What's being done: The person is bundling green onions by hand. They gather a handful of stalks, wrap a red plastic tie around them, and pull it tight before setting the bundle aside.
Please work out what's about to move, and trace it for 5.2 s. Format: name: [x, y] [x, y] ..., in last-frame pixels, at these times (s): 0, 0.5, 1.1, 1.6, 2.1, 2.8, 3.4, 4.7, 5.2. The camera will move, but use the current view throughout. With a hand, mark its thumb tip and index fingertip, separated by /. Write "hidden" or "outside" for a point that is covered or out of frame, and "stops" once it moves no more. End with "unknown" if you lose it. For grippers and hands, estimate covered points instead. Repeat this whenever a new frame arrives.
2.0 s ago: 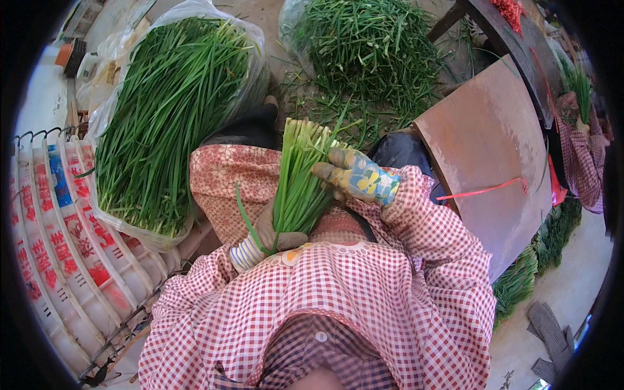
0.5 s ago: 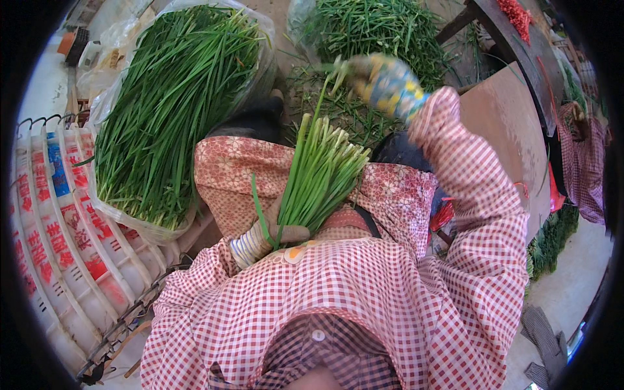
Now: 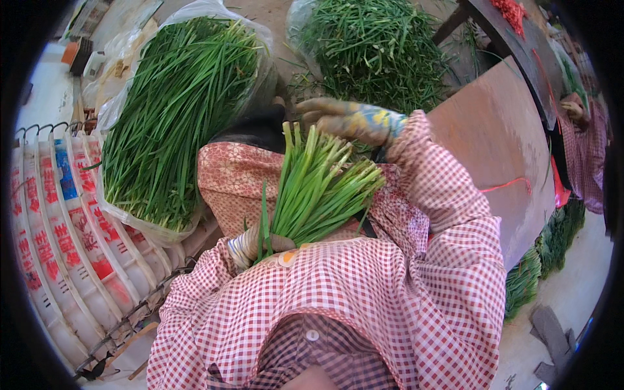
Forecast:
bunch of green onions: [312, 193] [309, 196] [298, 198] [280, 193] [286, 192] [292, 193] [288, 192] hidden hidden
left hand: [292, 246]/[302, 210] [293, 249]/[300, 212] [291, 256]/[296, 218] [287, 257]/[289, 221] [288, 256]/[289, 221] [294, 252]/[291, 220] [294, 246]/[289, 214] unknown
right hand: [324, 129]/[305, 110] [362, 59]/[345, 64] [315, 125]/[310, 113] [328, 169]/[335, 136] [336, 174]/[325, 151] [370, 57]/[368, 39] [343, 148]/[342, 139] [325, 133]/[323, 119] [346, 93]/[329, 74]

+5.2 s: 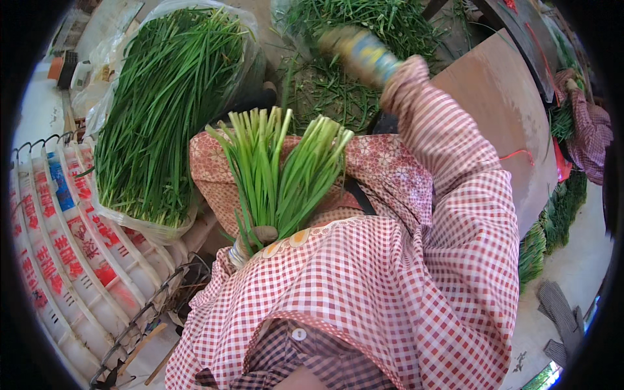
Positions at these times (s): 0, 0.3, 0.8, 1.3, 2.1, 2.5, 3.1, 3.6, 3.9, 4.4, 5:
bunch of green onions: hidden hidden hidden hidden [323, 170] [345, 170] [395, 23] [335, 52] [332, 39] [491, 66] [494, 116]
right hand: [338, 70]/[319, 53] [350, 74]/[351, 65] [314, 138]/[307, 136] [355, 105]/[354, 86] [367, 132]/[348, 72] [385, 150]/[364, 68] outside [326, 176]/[319, 153] [362, 239]/[349, 226] [474, 167]/[511, 126] [489, 199]/[515, 171]

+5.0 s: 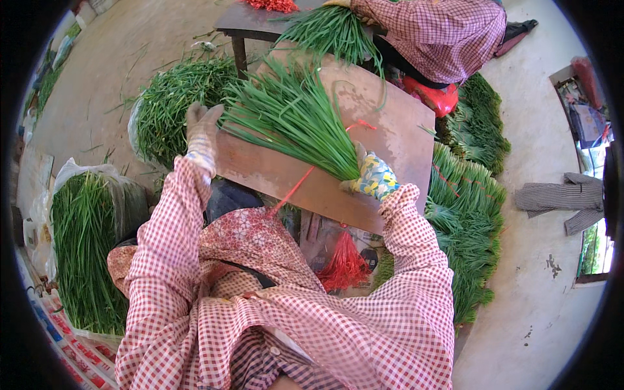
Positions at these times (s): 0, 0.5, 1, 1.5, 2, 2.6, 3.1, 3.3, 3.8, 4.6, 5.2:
bunch of green onions: hidden hidden hidden hidden hidden hidden hidden hidden [103, 220] [114, 220] [119, 227]
left hand: [225, 111]/[207, 101] [265, 184]/[260, 169] [276, 196]/[281, 180] [277, 190]/[276, 178] [276, 191]/[276, 177] [275, 204]/[279, 190] [198, 224]/[195, 210] [122, 207]/[103, 190] [107, 228]/[87, 212] [91, 215]/[80, 205] [88, 218]/[84, 216]
right hand: [346, 186]/[358, 142] [397, 173]/[392, 158] [377, 172]/[377, 157] [385, 182]/[386, 179] [461, 170]/[461, 168] [371, 174]/[375, 167] [190, 173]/[191, 162] [146, 194]/[149, 194] [152, 208]/[153, 205] [111, 179]/[108, 177] [119, 184]/[115, 180]

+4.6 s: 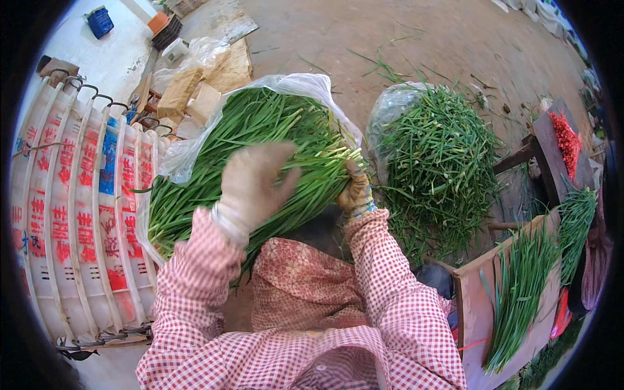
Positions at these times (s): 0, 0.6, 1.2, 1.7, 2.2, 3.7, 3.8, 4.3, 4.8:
bunch of green onions: [300, 185] [301, 200] [320, 211] [309, 217] [328, 227] [359, 241] [364, 232] [369, 222] [353, 183]
left hand: [296, 182]/[289, 151] [284, 175]/[281, 166] [317, 208]/[314, 183] [306, 185]/[302, 167] [317, 225]/[323, 206] [350, 285]/[387, 246] [352, 290]/[389, 247] [378, 287]/[407, 244] [378, 214]/[394, 199]
right hand: [347, 159]/[341, 147] [353, 177]/[346, 159] [342, 182]/[340, 171] [339, 183]/[336, 173] [350, 211]/[354, 186] [359, 376]/[356, 355] [429, 328]/[443, 303] [415, 260]/[414, 245] [517, 254]/[512, 239]

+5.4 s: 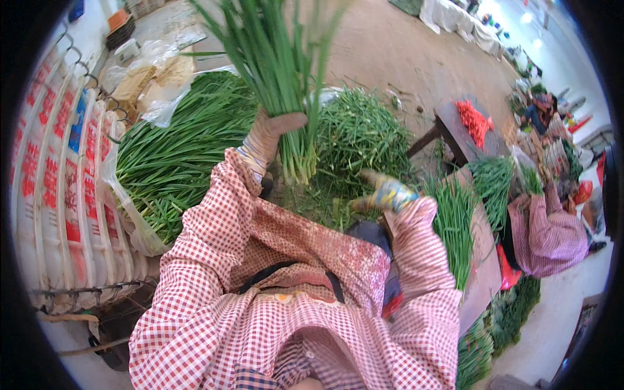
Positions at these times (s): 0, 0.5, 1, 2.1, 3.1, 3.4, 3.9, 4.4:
bunch of green onions: [283, 78] [372, 124] [418, 129] [270, 182] [274, 243] [275, 239] [284, 242] [279, 244]
left hand: [298, 119]/[301, 101] [350, 201]/[363, 174] [343, 178]/[349, 175] [273, 206]/[286, 198] [265, 257]/[280, 258] [272, 265]/[277, 240] [285, 270]/[281, 245] [271, 266]/[270, 245]
right hand: [351, 202]/[360, 169] [355, 130]/[348, 122] [449, 81]/[443, 86] [305, 235]/[299, 212] [313, 224]/[315, 209] [312, 222]/[311, 211] [304, 242]/[313, 224] [348, 186]/[351, 180]

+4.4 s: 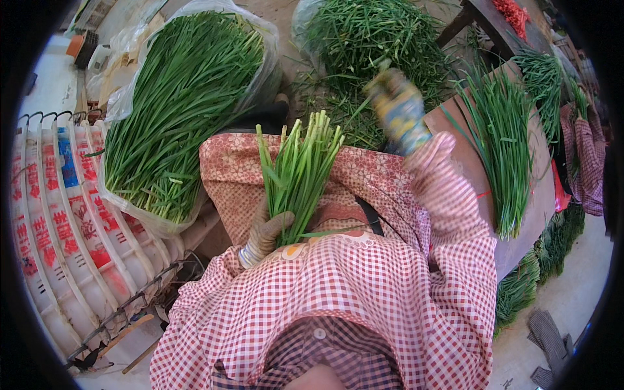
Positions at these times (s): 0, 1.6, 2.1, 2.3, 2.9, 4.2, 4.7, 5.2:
bunch of green onions: [297, 183] [317, 186] [317, 190] [319, 190] [324, 196] [319, 192] [318, 192] [302, 187]
left hand: [291, 214]/[289, 185] [312, 226]/[293, 186] [311, 228]/[299, 189] [295, 213]/[299, 192] [291, 206]/[301, 195] [305, 222]/[296, 194] [304, 222]/[297, 188] [282, 224]/[296, 196]
right hand: [368, 93]/[370, 84] [387, 90]/[386, 68] [332, 155]/[323, 149] [347, 122]/[327, 111] [322, 168]/[317, 165] [334, 161]/[331, 139] [335, 159]/[329, 150] [399, 12]/[395, 4]

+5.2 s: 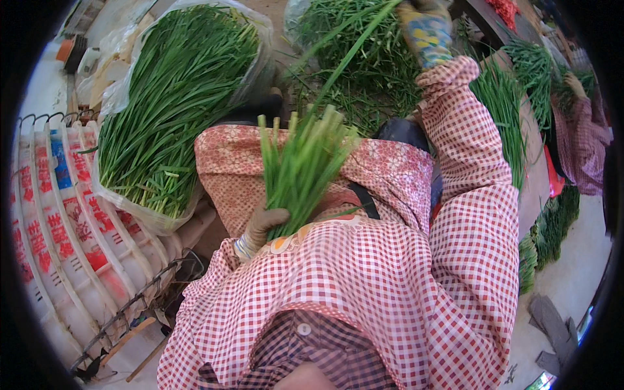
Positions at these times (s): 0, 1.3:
right hand: [393, 3]/outside [310, 155]/[299, 141]

